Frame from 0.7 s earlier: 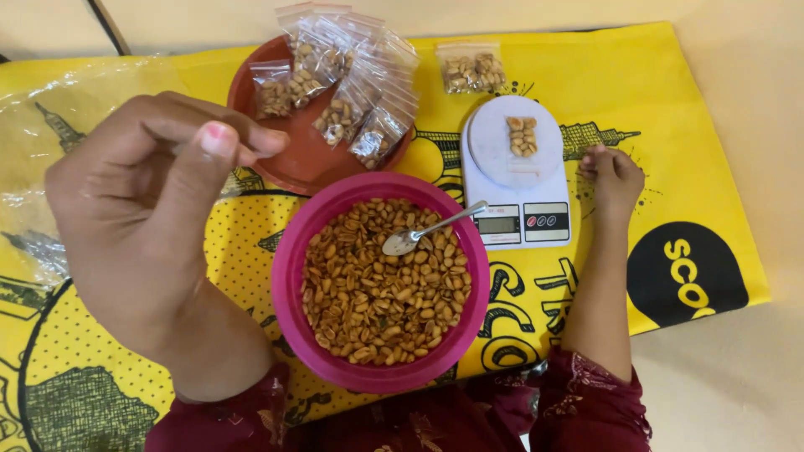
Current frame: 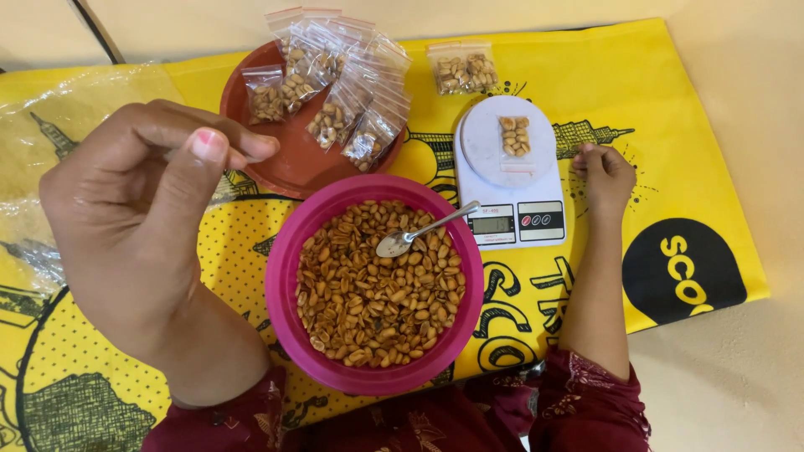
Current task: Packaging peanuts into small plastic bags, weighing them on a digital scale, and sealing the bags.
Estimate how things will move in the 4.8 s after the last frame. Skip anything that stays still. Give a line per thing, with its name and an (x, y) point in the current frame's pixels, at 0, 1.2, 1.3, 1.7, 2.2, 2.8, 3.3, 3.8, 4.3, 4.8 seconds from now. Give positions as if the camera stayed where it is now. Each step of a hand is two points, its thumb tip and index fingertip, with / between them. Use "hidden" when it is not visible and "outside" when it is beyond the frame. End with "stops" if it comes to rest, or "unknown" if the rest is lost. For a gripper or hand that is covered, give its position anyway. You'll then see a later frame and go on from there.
small zip bag of peanuts: (515, 139) (515, 136) (517, 135) (520, 150) (470, 164) (388, 213) (407, 214) (403, 213) (421, 236) (370, 235)
left hand: (215, 133)/(233, 144) (230, 127)/(250, 141) (231, 126)/(251, 137) (241, 130)/(259, 143) (338, 177)/(346, 186) (392, 192)/(381, 175) (404, 208)/(393, 174) (401, 212)/(400, 201) (439, 272)/(437, 202) (393, 265)/(369, 213)
right hand: (590, 148)/(579, 148) (515, 173)/(513, 161) (511, 175)/(511, 160) (515, 185)/(508, 174) (510, 165)/(502, 137) (396, 214)/(404, 198) (414, 201)/(429, 227) (416, 195)/(435, 213) (443, 225)/(448, 234) (434, 260)/(419, 262)

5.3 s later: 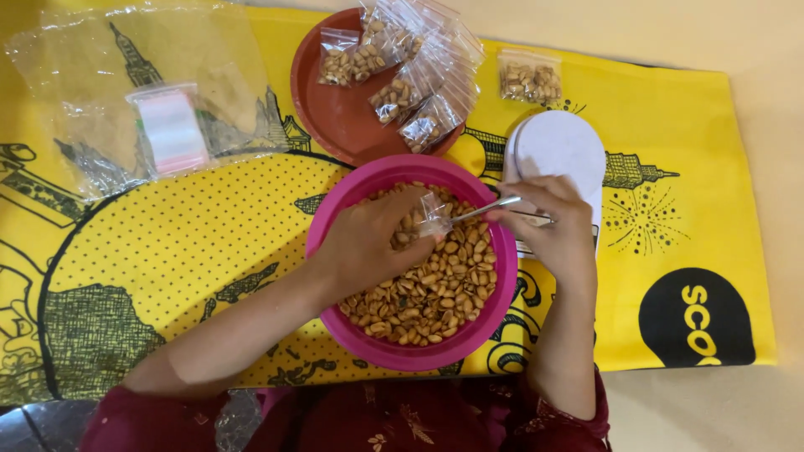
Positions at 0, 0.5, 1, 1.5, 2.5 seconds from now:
metal spoon: (470, 215) (498, 208) (474, 234) (476, 225) (504, 216)
right hand: (491, 210)/(502, 186) (570, 201)/(542, 200) (534, 265)/(510, 252) (540, 220)/(516, 220) (573, 201)/(552, 208)

